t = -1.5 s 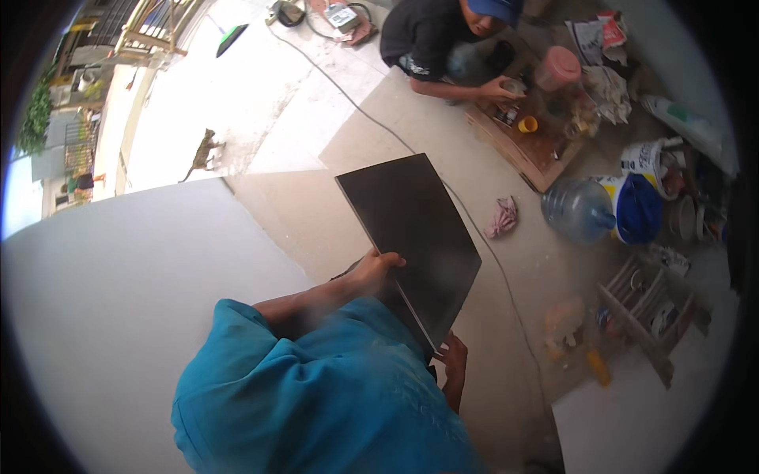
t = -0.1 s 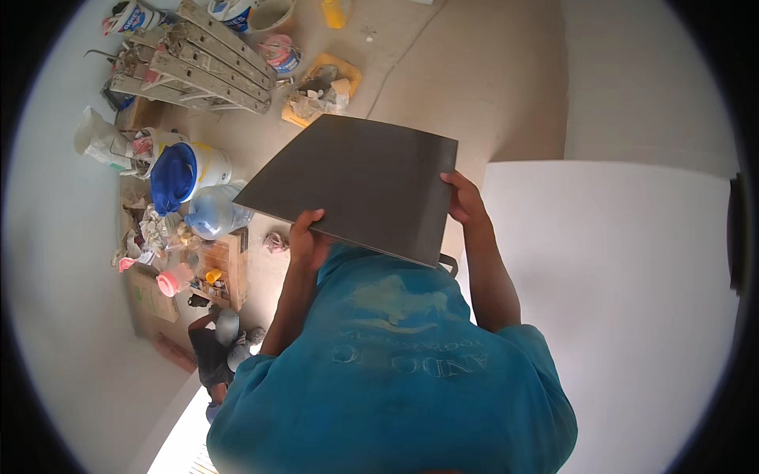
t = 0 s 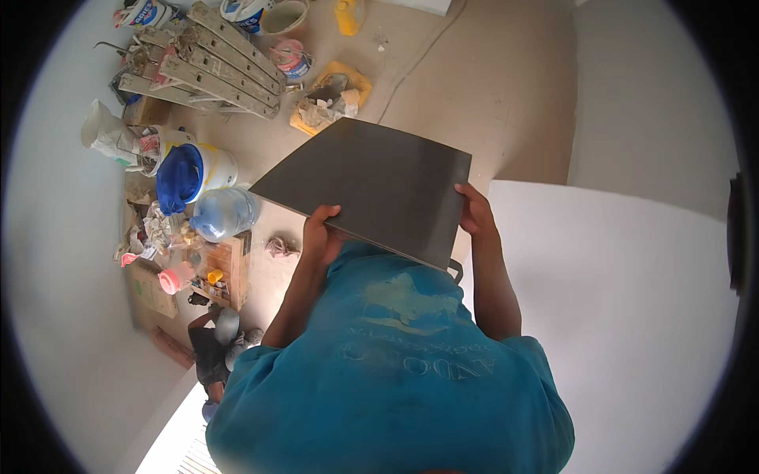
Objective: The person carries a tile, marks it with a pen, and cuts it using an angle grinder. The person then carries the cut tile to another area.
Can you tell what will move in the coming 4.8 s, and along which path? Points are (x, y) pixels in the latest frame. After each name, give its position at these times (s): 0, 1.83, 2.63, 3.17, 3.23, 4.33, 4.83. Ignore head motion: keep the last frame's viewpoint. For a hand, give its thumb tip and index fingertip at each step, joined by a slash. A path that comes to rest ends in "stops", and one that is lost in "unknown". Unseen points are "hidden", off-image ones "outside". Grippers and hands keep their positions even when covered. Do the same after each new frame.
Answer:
dark gray square tile: (374, 190) (352, 27) outside (277, 9) (279, 8) (282, 25) (281, 26)
left hand: (332, 208)/(344, 197) (339, 50)/(347, 50) (310, 15)/(313, 19) (299, 33)/(297, 38) (298, 33)/(296, 38) (294, 58)/(297, 63) (356, 56)/(354, 56)
right hand: (458, 186)/(448, 179) outside/(402, 7) outside outside outside (313, 15)/(324, 13) (348, 15)/(348, 13)

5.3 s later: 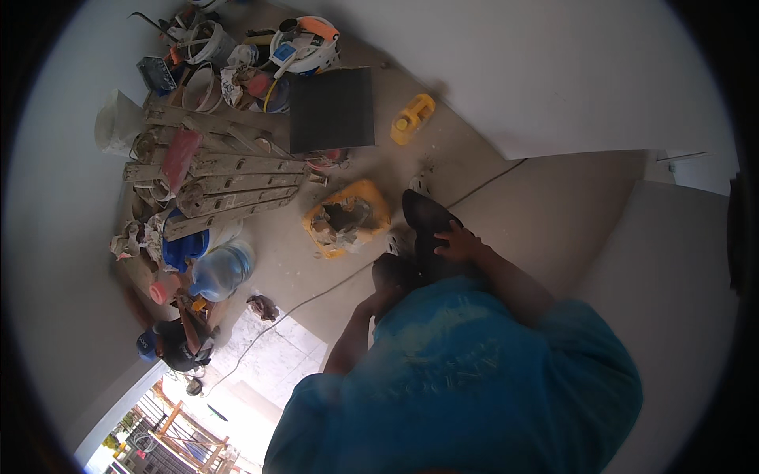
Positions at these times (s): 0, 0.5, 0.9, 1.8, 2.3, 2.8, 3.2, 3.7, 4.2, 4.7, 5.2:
left hand: (398, 296)/(400, 282) (481, 267)/(461, 263) (562, 243)/(551, 220) (624, 125)/(615, 122) (651, 93)/(642, 88) (642, 51)/(636, 49) (650, 44)/(640, 38) (650, 34)/(645, 33) (653, 31)/(651, 32) (665, 54)/(661, 54) (684, 73)/(682, 74)
right hand: (436, 253)/(438, 235) (529, 283)/(529, 275) (610, 252)/(608, 245) (636, 203)/(628, 206) (672, 115)/(671, 115) (666, 134)/(664, 135) (672, 96)/(671, 99) (670, 84)/(670, 87) (667, 76)/(666, 78) (678, 83)/(675, 88) (677, 81)/(674, 87)

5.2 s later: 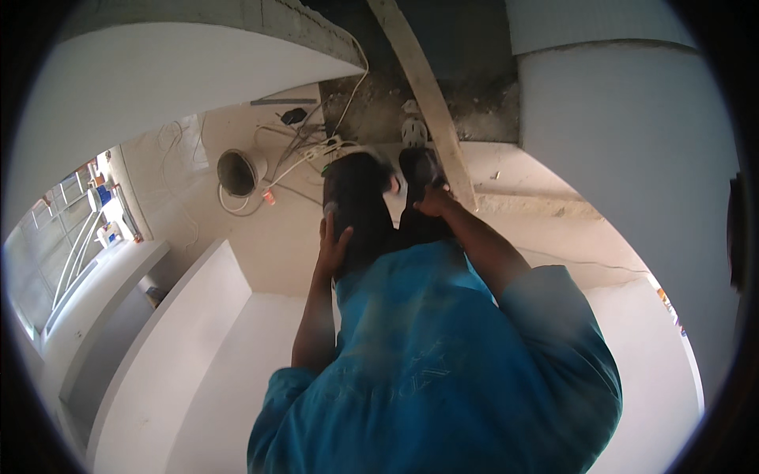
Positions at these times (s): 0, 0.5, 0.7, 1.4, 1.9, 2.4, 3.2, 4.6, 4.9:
black marker pen with white cap: hidden hidden hidden hidden (365, 201) (365, 218) (363, 206) (415, 225) (411, 221)
left hand: (352, 232)/(330, 213) (349, 190)/(348, 187) (335, 181)/(337, 182) (333, 186)/(334, 188) (355, 214)/(361, 221) (351, 230)/(351, 237) (354, 220)/(346, 222) (357, 235)/(349, 216) (354, 246)/(350, 225)
right hand: (415, 206)/(431, 186) (414, 218)/(430, 197) (428, 228)/(439, 206) (433, 224)/(443, 202) (412, 218)/(421, 207) (405, 212)/(416, 204) (398, 209)/(411, 203) (398, 227)/(416, 219) (392, 226)/(418, 215)

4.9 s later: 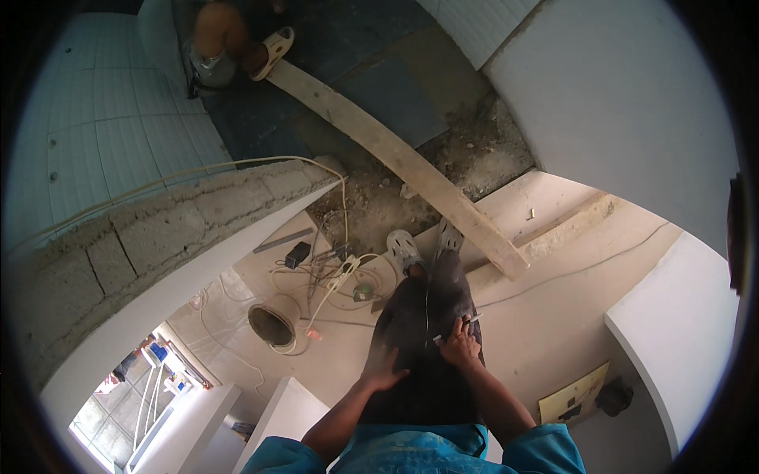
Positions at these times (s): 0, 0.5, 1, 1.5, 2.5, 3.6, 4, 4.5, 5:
black marker pen with white cap: (458, 328) (462, 321) (461, 316) (460, 316) (468, 319) (510, 313) (509, 304) (504, 298) hidden
left hand: (407, 372)/(396, 350) (412, 369)/(399, 346) (409, 366)/(395, 345) (417, 365)/(397, 342) (421, 358)/(398, 337) (403, 308)/(383, 285) (417, 286)/(390, 250) (400, 203)/(357, 185) (368, 153)/(337, 162)
right hand: (438, 343)/(463, 317) (446, 329)/(469, 309) (451, 324)/(469, 306) (451, 323)/(468, 304) (462, 322)/(471, 306) (504, 319)/(505, 311) (499, 314)/(500, 300) (492, 312)/(492, 303) (415, 260)/(421, 258)

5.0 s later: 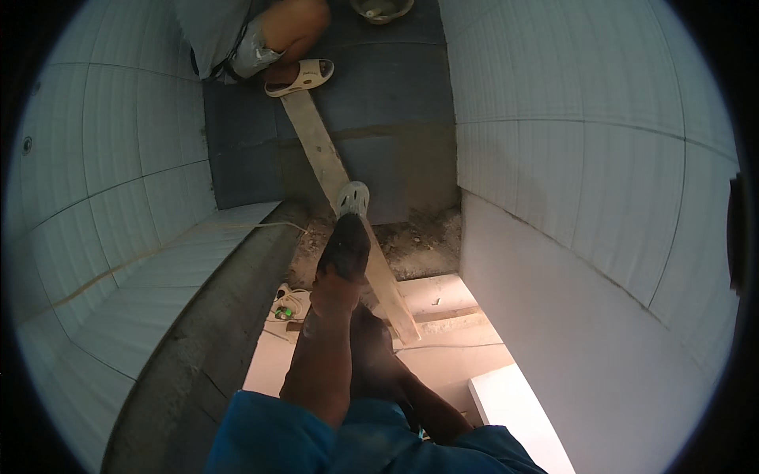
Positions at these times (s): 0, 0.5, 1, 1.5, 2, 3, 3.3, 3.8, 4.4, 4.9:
black marker pen with white cap: hidden hidden hidden hidden (353, 358) (368, 376) (372, 371) (393, 398) (391, 407) (448, 433)
left hand: (357, 277)/(329, 265) (355, 267)/(328, 255) (357, 271)/(331, 263) (359, 263)/(332, 253) (362, 277)/(338, 260) (362, 306)/(338, 280) (354, 327)/(335, 290) (379, 341)/(373, 306) (417, 343)/(423, 336) (459, 349)/(458, 342)
right hand: (355, 340)/(357, 336) (347, 336)/(350, 333) (368, 356)/(372, 356) (364, 355)/(368, 356) (345, 364)/(349, 363) (361, 380)/(370, 375) (368, 375)/(371, 375) (388, 401)/(386, 394) (391, 409)/(390, 403) (449, 431)/(440, 431)

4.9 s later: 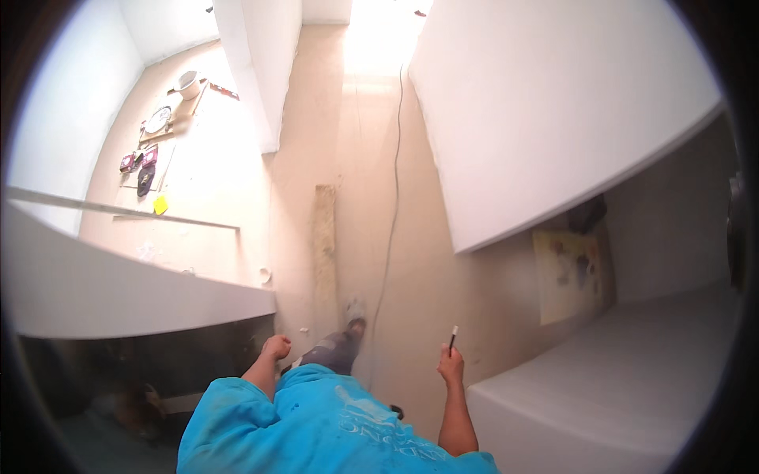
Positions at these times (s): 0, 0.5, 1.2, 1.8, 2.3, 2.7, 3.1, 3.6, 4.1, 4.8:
black marker pen with white cap: (452, 341) (477, 302) (421, 65) (436, 93) (396, 13) outside outside outside outside outside
left hand: (292, 347)/(291, 344) (387, 192)/(386, 190) (327, 167)/(326, 172) (322, 41)/(321, 45) (329, 25)/(327, 29) (342, 1)/(339, 3) outside outside outside outside
right hand: (443, 344)/(444, 355) (474, 308)/(473, 314) (425, 72)/(426, 73) (432, 93)/(434, 95) (396, 14)/(398, 15) outside outside outside (443, 17)/(442, 19) (459, 47)/(455, 51)

